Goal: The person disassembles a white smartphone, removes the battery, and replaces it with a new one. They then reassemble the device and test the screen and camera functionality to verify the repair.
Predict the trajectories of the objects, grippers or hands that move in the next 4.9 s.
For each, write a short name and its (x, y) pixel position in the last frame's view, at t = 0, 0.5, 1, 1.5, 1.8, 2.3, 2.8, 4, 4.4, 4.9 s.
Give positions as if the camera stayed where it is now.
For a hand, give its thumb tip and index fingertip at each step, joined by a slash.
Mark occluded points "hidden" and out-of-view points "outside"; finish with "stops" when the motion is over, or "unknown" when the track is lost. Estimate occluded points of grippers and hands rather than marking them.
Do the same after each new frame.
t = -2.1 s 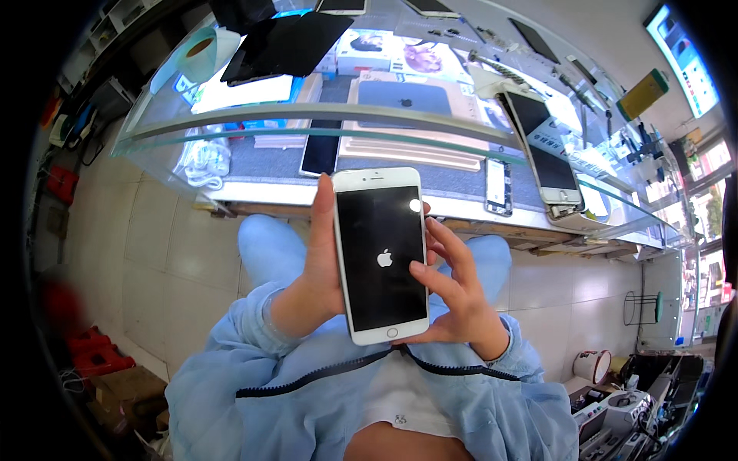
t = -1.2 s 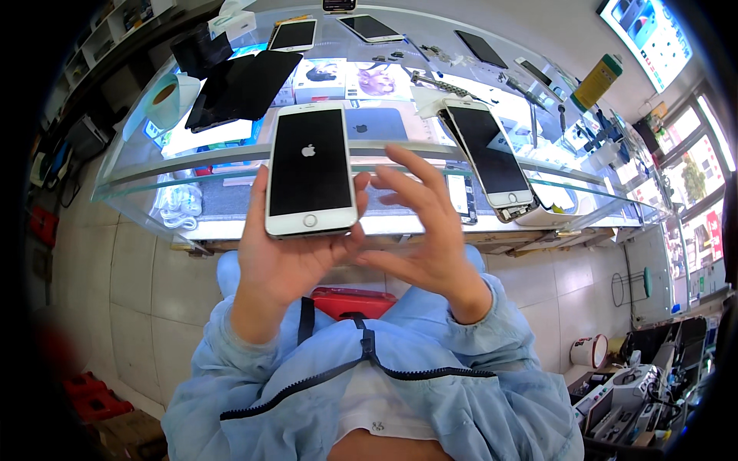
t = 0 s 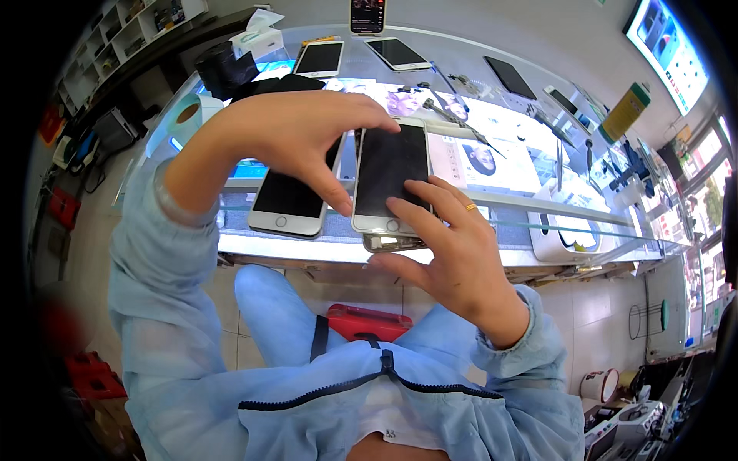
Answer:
white-bezel phone screen assembly: (391, 175) (398, 184) (426, 77) (378, 42) (384, 48) (385, 51) (382, 58) stops
small phone camera module: hidden hidden hidden (408, 92) (408, 92) (417, 88) (438, 91) (439, 95) (447, 107) (428, 115)
left hand: (334, 211)/(388, 126) (345, 204)/(400, 122) (381, 116)/(377, 112) (364, 68)/(356, 80) (367, 70)/(360, 83) (367, 70)/(364, 83) (363, 78)/(360, 89) stops
right hand: (389, 260)/(401, 207) (419, 248)/(414, 202) (461, 40)/(441, 31) (418, 89)/(412, 85) (419, 89)/(413, 85) (425, 84)/(416, 79) (449, 88)/(432, 85) (449, 89)/(428, 87) (454, 100)/(431, 97) (435, 120)/(431, 108)

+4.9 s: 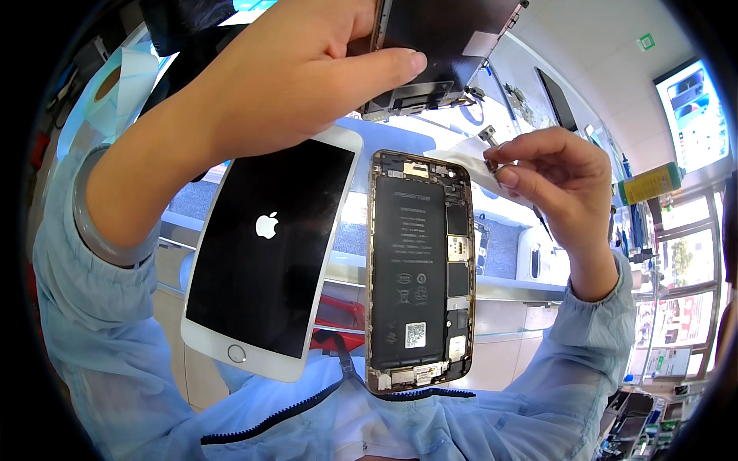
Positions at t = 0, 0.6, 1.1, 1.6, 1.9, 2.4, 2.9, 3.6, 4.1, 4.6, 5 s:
white-bezel phone screen assembly: (443, 37) (445, 40) (439, 32) (453, 39) (447, 42) (455, 50) (455, 50) (460, 59) (457, 65) (448, 61) (448, 59)
small phone camera module: (494, 165) (448, 173) (449, 172) (455, 175) (449, 172) (454, 174) (452, 171) (458, 168) stops
left hand: (415, 77)/(390, 80) (415, 80)/(395, 87) (409, 73)/(398, 79) (433, 78)/(386, 98) (418, 79)/(394, 89) (420, 93)/(390, 99) (414, 99)/(388, 104) (426, 105)/(421, 102) (423, 108)/(410, 108) (426, 110)/(412, 110) (432, 106)/(413, 123)
right hand: (501, 178)/(501, 156) (468, 180)/(467, 168) (473, 187)/(471, 172) (478, 189)/(472, 173) (474, 190)/(465, 179) (481, 205)/(473, 190) (473, 202)/(472, 190) (477, 190)/(480, 177) (472, 179)/(476, 172) (489, 205)/(476, 184) (484, 197)/(473, 183)

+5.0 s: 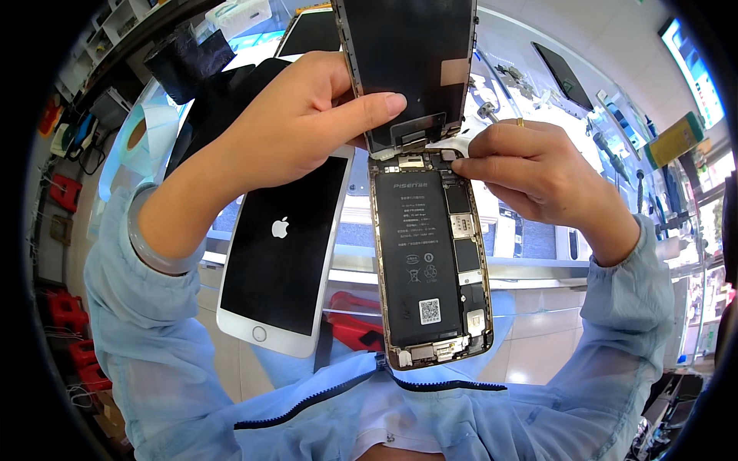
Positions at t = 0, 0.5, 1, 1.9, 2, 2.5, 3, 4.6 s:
white-bezel phone screen assembly: (409, 58) (416, 61) (415, 58) (423, 56) (424, 57) (421, 56) (426, 58) (416, 52)
gold phone body with battery: (430, 256) (439, 253) (437, 252) (442, 251) (443, 251) (450, 247) (450, 248) (441, 249)
right hand: (488, 179)/(472, 167) (488, 186)/(475, 166) (489, 172)/(468, 162) (470, 156)/(467, 146) (471, 156)/(468, 147) (478, 164)/(467, 152) (488, 180)/(466, 159) (485, 176)/(460, 160)

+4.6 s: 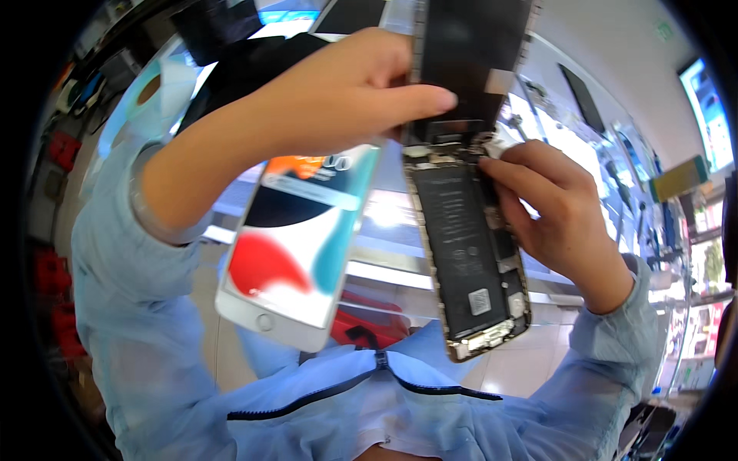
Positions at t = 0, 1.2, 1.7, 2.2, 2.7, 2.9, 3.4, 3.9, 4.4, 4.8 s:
white iPhone with silver frame: (299, 236) (299, 236) (299, 236) (299, 236) (340, 299) (336, 327) (325, 320) (333, 330) (341, 334) (341, 328)
white-bezel phone screen assembly: (469, 55) (551, 140) (485, 232) (479, 271) stops
gold phone body with battery: (467, 248) (483, 250) (491, 247) (479, 290) stops
left hand: (460, 112)/(446, 113) (466, 163)/(459, 142) outside/(487, 0) (247, 230)/(346, 249) (261, 317)/(365, 315) (262, 354)/(347, 345) (255, 331)/(348, 328) (262, 340)/(353, 336) (334, 381)/(344, 318) (295, 369)/(340, 314)
right hand: (514, 185)/(495, 165) (620, 193)/(639, 152) (521, 325)/(531, 302) (349, 362)/(381, 336) (345, 408)/(433, 334) (332, 401)/(404, 309) (330, 396)/(386, 315) (331, 397)/(406, 334) (336, 393)/(397, 336) (334, 399)/(393, 339)

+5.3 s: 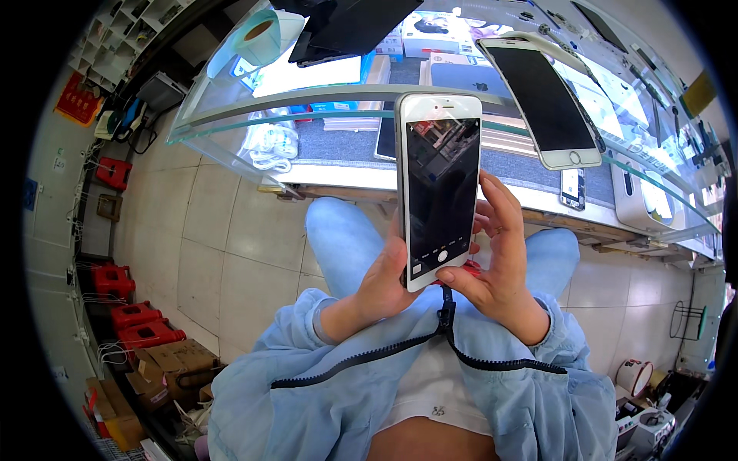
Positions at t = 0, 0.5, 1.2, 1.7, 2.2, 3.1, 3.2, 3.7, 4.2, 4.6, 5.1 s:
white iPhone with silver frame: (441, 191) (442, 191) (439, 191) (439, 192) (439, 192) (423, 185) (422, 185) (426, 184) (422, 186) (424, 183) (459, 186)
left hand: (394, 232)/(435, 190) (396, 234)/(439, 189) (393, 230)/(442, 193) (382, 228)/(447, 200) (382, 228)/(448, 199) (356, 211)/(453, 199) (360, 212)/(453, 202) (361, 211)/(454, 198) (355, 214)/(452, 200) (346, 219)/(449, 202) (361, 230)/(443, 212)
right hand: (436, 274)/(487, 182) (435, 274)/(481, 184) (431, 285)/(480, 189) (432, 285)/(483, 185) (432, 283)/(483, 186) (466, 268)/(503, 202) (465, 268)/(501, 203) (460, 279)/(488, 207) (463, 297)/(474, 246) (464, 304)/(473, 260) (466, 308)/(509, 240)

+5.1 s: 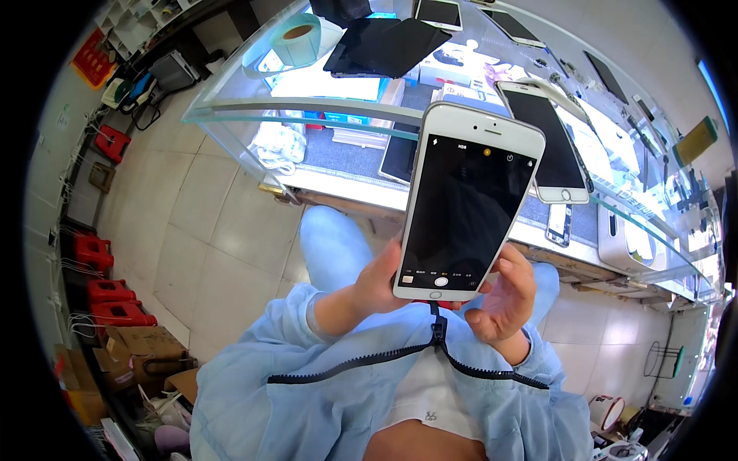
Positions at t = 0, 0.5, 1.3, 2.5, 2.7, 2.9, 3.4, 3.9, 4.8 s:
white iPhone with silver frame: (466, 207) (489, 207) (561, 211) (571, 215) (569, 215) (567, 214) (566, 212) (560, 209) (561, 229)
left hand: (369, 237)/(444, 231) (400, 232)/(471, 223) (512, 240)/(539, 215) (527, 242)/(552, 218) (525, 241)/(551, 217) (499, 225)/(549, 226) unknown
right hand: (457, 319)/(502, 260) (501, 292)/(523, 242) (562, 280)/(581, 236) (570, 278)/(588, 239) (571, 280)/(588, 238) (572, 278)/(584, 236) (531, 299)/(586, 234) (530, 292)/(581, 228) (587, 270)/(606, 217)

